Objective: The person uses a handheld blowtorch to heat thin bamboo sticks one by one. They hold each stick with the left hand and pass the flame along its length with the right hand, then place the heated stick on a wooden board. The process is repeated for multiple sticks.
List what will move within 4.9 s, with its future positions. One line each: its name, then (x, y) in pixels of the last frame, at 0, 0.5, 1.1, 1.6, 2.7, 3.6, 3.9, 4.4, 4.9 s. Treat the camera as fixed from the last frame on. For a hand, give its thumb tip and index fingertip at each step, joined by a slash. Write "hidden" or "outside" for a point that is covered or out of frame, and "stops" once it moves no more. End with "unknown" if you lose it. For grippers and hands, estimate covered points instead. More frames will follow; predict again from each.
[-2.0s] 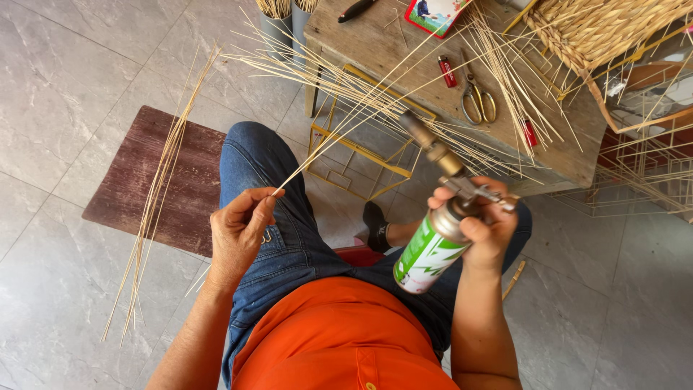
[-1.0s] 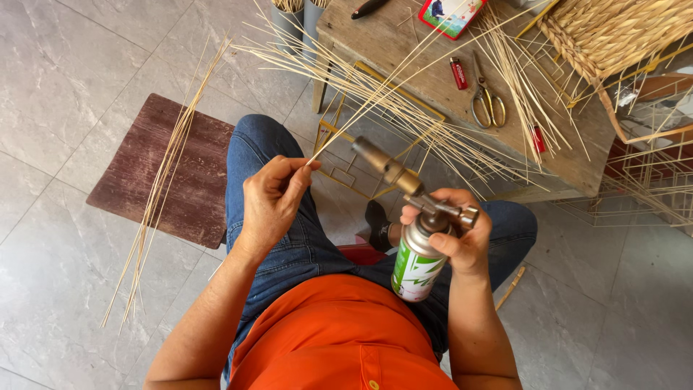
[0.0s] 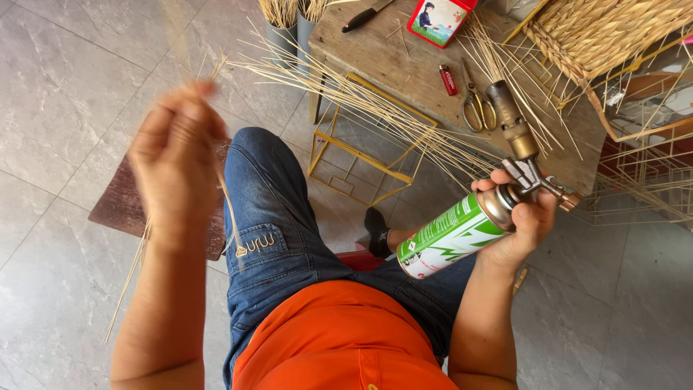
blowtorch with green gas canister: (487, 211) (453, 216) (411, 207) (412, 200) (459, 209) (484, 179) (506, 167) (432, 218) (498, 181)
pair of thin bamboo sticks: (200, 108) (162, 131) (234, 164) (385, 163) (329, 137) (346, 129) (347, 124) (335, 118) (339, 123)
left hand: (196, 107)/(204, 103) (293, 118)/(294, 110) (364, 163)/(366, 152) (379, 205)/(377, 193) (299, 170)/(303, 155) (277, 181)/(283, 167) stops
right hand: (524, 205)/(526, 172) (492, 211)/(491, 153) (440, 198)/(418, 167) (437, 184)/(418, 141) (494, 196)/(473, 158) (524, 169)/(513, 129) (540, 160)/(531, 120) (453, 212)/(436, 176) (536, 172)/(530, 138)

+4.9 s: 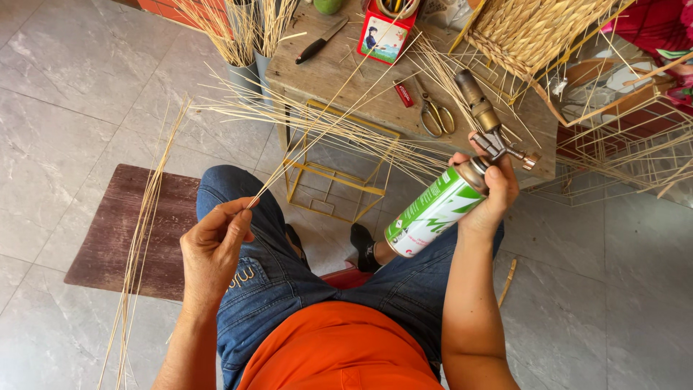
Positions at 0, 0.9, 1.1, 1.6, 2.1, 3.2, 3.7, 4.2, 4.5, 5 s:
blowtorch with green gas canister: (461, 182) (394, 235) (394, 236) (382, 240) (435, 201) (503, 174) (478, 174) (433, 172) (420, 172) (413, 212)
pair of thin bamboo sticks: (303, 149) (298, 147) (291, 152) (295, 146) (295, 149) (239, 138) hidden hidden hidden hidden
small bundle of thin bamboo sticks: (145, 222) (145, 222) (145, 222) (145, 222) (145, 222) (145, 222) (145, 222) (145, 222) (145, 222) (150, 246)
left hand: (248, 212)/(251, 201) (258, 200)/(263, 189) (258, 198)/(262, 187) (267, 187)/(270, 184) (263, 188)/(264, 185) (223, 154)/(232, 146) (340, 146)/(351, 141) (333, 166)/(338, 151) (178, 202)/(173, 193) (148, 253)/(138, 255)
right hand: (493, 169)/(484, 138) (407, 234)/(393, 193) (408, 233)/(395, 194) (395, 234)/(381, 198) (461, 194)/(447, 158) (551, 155)/(551, 112) (516, 159)/(524, 120) (456, 160)/(465, 121) (440, 160)/(448, 118) (433, 200)/(433, 162)

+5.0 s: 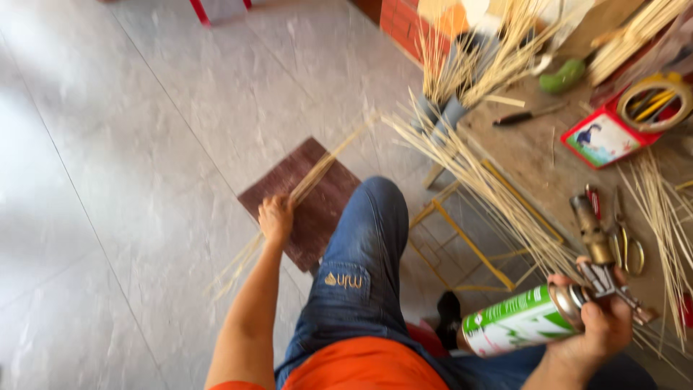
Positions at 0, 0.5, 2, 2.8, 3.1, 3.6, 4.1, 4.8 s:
blowtorch with green gas canister: (557, 305) (562, 310) (574, 319) stops
left hand: (293, 199)/(285, 196) (298, 201)/(292, 200) (291, 192)/(290, 192) (295, 194)/(295, 191) (294, 193)/(297, 191) (290, 195)/(286, 194) (306, 196)/(278, 193) (308, 203)/(301, 205)
right hand: (591, 308)/(607, 273) (591, 314)/(611, 276) (612, 321)/(641, 282) stops

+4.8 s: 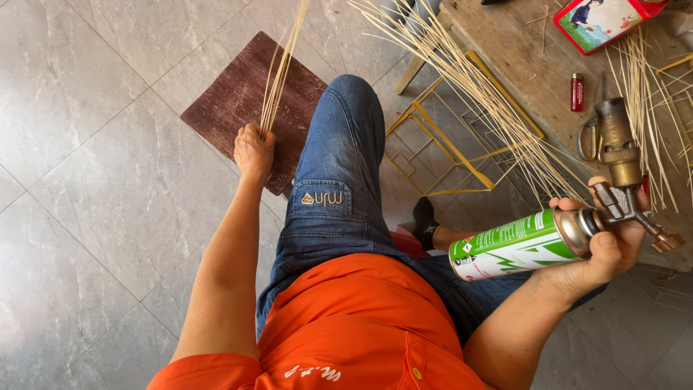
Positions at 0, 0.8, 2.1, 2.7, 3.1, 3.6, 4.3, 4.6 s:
blowtorch with green gas canister: (563, 232) (565, 233) (562, 233) (564, 231) (564, 232) (559, 232) (526, 238) (543, 229)
single thin bamboo stick: hidden hidden (251, 102) (251, 99) (250, 97) (277, 84) (411, 102) (433, 105)
left hand: (267, 131)/(259, 134) (266, 129)/(268, 126) (251, 111)/(253, 106) (246, 108)/(253, 101) (249, 111)/(256, 103) (267, 103)/(274, 94) (329, 142)/(342, 132) (328, 146)/(340, 136)
right hand: (608, 231)/(634, 186) (608, 232)/(630, 187) (606, 233)/(619, 188) (606, 233)/(625, 187) (607, 233)/(627, 186) (602, 235)/(627, 189) (546, 249)/(570, 198) (570, 237)/(591, 187)

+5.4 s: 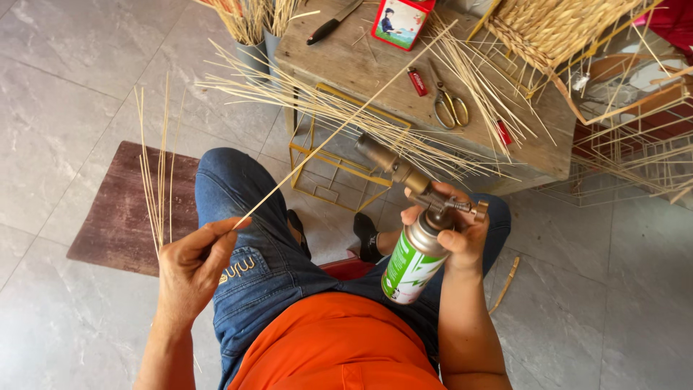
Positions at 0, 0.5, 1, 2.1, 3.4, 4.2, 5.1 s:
blowtorch with green gas canister: (424, 233) (454, 211) (400, 250) (465, 204) (385, 217) (410, 222) (439, 200)
single thin bamboo stick: (309, 158) (314, 158) (313, 149) (181, 149) (372, 165) (288, 164) (305, 148)
left hand: (232, 233)/(242, 218) (240, 230)/(249, 218) (253, 211)/(263, 200) (176, 187)/(191, 188) (320, 204)/(328, 191) (282, 176)/(282, 171) (269, 185)/(268, 171)
right hand: (442, 235)/(438, 182) (482, 205)/(484, 153) (417, 251)/(405, 203) (495, 195)/(501, 145) (404, 203)/(394, 157) (435, 212)/(421, 163) (466, 192)/(460, 141)

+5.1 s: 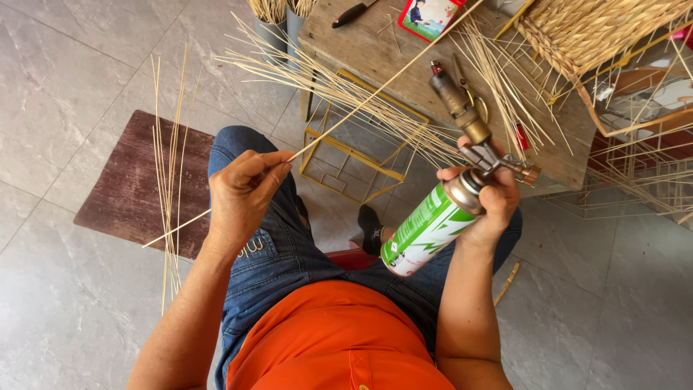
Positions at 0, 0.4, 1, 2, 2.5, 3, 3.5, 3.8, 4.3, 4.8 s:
blowtorch with green gas canister: (456, 197) (454, 197) (517, 146) (437, 204) (514, 172) (424, 218) (489, 223) (483, 226) (475, 220) (452, 227)
single thin bamboo stick: (327, 133) (329, 132) (343, 136) (321, 133) (322, 136) (310, 136) (329, 79) hidden hidden hidden
small bundle of thin bamboo sticks: (169, 190) (169, 190) (169, 190) (169, 190) (169, 190) (169, 190) (169, 190) (169, 190) (169, 190) (176, 219)
left hand: (288, 167)/(288, 153) (280, 173)/(282, 158) (282, 183)/(284, 169) (278, 172)/(280, 160) (278, 173)/(280, 162) (289, 154)/(294, 143) (364, 87)/(374, 87) (381, 109)/(394, 102) (304, 130)/(300, 118) (205, 212)/(196, 211)
right hand: (485, 191)/(482, 141) (483, 189)/(477, 143) (555, 136)/(554, 101) (460, 198)/(470, 144) (554, 163)/(582, 117) (442, 209)/(448, 155) (522, 220)/(509, 180) (517, 221)/(506, 184) (504, 214)/(505, 169) (479, 219)/(474, 171)

